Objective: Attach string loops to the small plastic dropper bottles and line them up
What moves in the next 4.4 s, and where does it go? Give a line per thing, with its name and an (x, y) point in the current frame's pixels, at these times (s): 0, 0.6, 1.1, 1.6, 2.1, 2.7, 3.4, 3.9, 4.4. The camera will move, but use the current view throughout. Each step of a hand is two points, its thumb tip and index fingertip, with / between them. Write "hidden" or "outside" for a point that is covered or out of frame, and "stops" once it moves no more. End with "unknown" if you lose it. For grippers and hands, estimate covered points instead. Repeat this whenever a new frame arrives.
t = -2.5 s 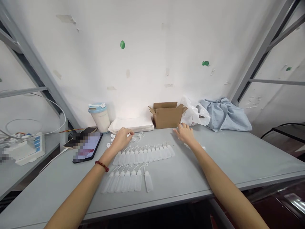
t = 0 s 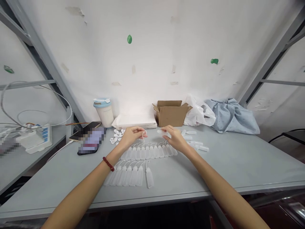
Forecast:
small translucent dropper bottle: (161, 133) (157, 139) (155, 140) (156, 138) (156, 139) (155, 141) (157, 138) (156, 142) (156, 143)
white cap with string loop: (143, 135) (150, 139) (147, 140) (149, 138) (150, 138) (151, 138) (155, 132) (154, 134) (153, 136)
left hand: (146, 131)/(145, 132) (153, 137)/(153, 139) (152, 136)/(153, 137) (152, 136)/(152, 138) (154, 137)/(153, 138) (154, 138)/(151, 143) (151, 135)/(151, 137) (156, 147)/(156, 138) (157, 149)/(157, 138)
right hand: (164, 135)/(160, 131) (158, 142)/(152, 137) (156, 142)/(150, 136) (156, 141)/(150, 136) (155, 142)/(152, 137) (153, 144)/(152, 138) (154, 136)/(153, 135) (155, 136)/(152, 137) (155, 135)/(152, 141)

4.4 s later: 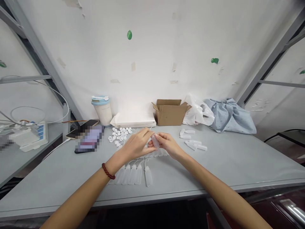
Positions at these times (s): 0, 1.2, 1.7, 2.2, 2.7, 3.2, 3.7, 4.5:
small translucent dropper bottle: (155, 142) (155, 177) (152, 177) (149, 176) stops
white cap with string loop: (152, 135) hidden hidden (148, 165) (149, 165) hidden hidden (149, 165)
left hand: (156, 148)/(156, 136) (156, 185)/(163, 166) (150, 184)/(156, 168) (142, 184)/(151, 165) (144, 185)/(152, 166) (148, 185)/(154, 168) (150, 185)/(155, 170) (148, 168)/(150, 157)
right hand: (155, 134)/(152, 140) (156, 174)/(165, 175) (154, 173)/(162, 174) (153, 172)/(158, 174) (157, 189)/(163, 181) (155, 187)/(162, 180) (156, 181)/(161, 174) (155, 177)/(159, 171)

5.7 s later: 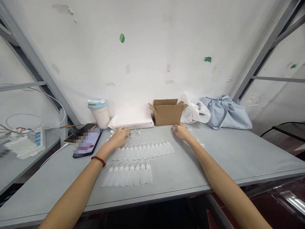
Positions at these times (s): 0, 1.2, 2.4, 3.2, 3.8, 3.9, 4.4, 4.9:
small translucent dropper bottle: hidden (171, 133) (155, 134) (149, 140) (148, 142) (148, 142) (148, 141) (150, 137)
white cap with string loop: hidden (130, 130) (138, 129) (143, 134) (144, 136) (144, 136) (144, 135) (148, 131)
left hand: (123, 137)/(132, 134) (128, 131)/(134, 130) (138, 128)/(137, 127) (145, 132)/(145, 139) (146, 138)/(147, 136) (146, 140)/(148, 137) (146, 140)/(147, 144) (146, 144)/(147, 133)
right hand: (174, 131)/(173, 127) (175, 134)/(172, 132) (157, 137)/(156, 135) (149, 143)/(150, 141) (147, 146)/(149, 143) (147, 146)/(148, 143) (147, 146)/(145, 136) (149, 140)/(150, 133)

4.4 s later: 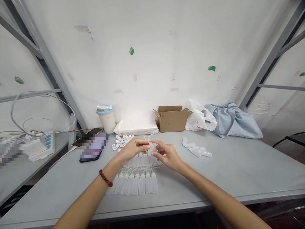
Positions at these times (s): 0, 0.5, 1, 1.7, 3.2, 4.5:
small translucent dropper bottle: (153, 148) (156, 144) (156, 152) (161, 181) (161, 183) (161, 183)
white cap with string loop: (150, 142) (154, 138) (154, 146) (159, 170) (159, 173) (159, 173)
left hand: (152, 147)/(153, 151) (152, 151)/(153, 140) (156, 159)/(156, 148) (161, 192)/(161, 177) (158, 180)/(157, 164) (134, 145)/(143, 142)
right hand: (153, 154)/(150, 143) (155, 147)/(155, 140) (155, 149)/(155, 149) (167, 171)/(167, 176) (170, 165)/(170, 168) (182, 142)/(179, 138)

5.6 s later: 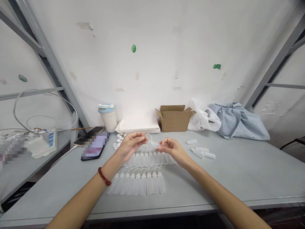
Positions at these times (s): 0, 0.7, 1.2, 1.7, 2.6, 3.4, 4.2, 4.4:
small translucent dropper bottle: (154, 145) (159, 142) (156, 145) (156, 148) (158, 151) (165, 167) (167, 183) (167, 182)
white cap with string loop: (147, 138) (148, 142) (150, 144) (152, 146) (158, 144) (164, 157) hidden hidden
left hand: (146, 138)/(145, 137) (149, 142)/(148, 143) (152, 143)/(146, 143) (154, 146)/(154, 146) (157, 155)/(160, 145) (168, 179)/(169, 161) (173, 198)/(167, 180) (173, 195)/(166, 179)
right hand: (159, 148)/(163, 147) (162, 144)/(164, 143) (160, 147)/(162, 146) (159, 149)/(160, 148) (158, 151)/(154, 147) (168, 172)/(173, 179) (173, 184)/(175, 186) (172, 184)/(175, 186)

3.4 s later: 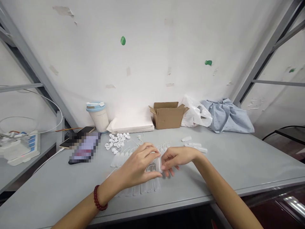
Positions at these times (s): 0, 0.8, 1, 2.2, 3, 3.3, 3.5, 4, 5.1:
small translucent dropper bottle: (159, 165) (162, 181) (161, 180) (163, 178) stops
small translucent dropper bottle: (186, 139) (186, 139) (186, 139) (186, 139) (162, 136) (150, 146) (151, 145) (155, 144) (166, 160)
white cap with string loop: (158, 155) hidden hidden (159, 168) stops
white cap with string loop: hidden hidden hidden hidden (139, 136) (144, 143) (146, 142) (153, 139) (164, 151)
left hand: (162, 176)/(163, 159) (168, 195)/(161, 177) (167, 192)/(160, 176) (141, 143)/(141, 146) (139, 135)/(138, 135) (144, 142)/(147, 144) (145, 140)/(148, 141) (147, 144)/(155, 141) (167, 167)/(168, 153)
right hand: (162, 170)/(167, 176) (167, 181)/(170, 182) (167, 181)/(169, 182) (192, 137)/(183, 134) (162, 139)/(160, 136) (150, 151)/(148, 147) (152, 149)/(150, 146) (153, 146)/(150, 136) (170, 163)/(170, 168)

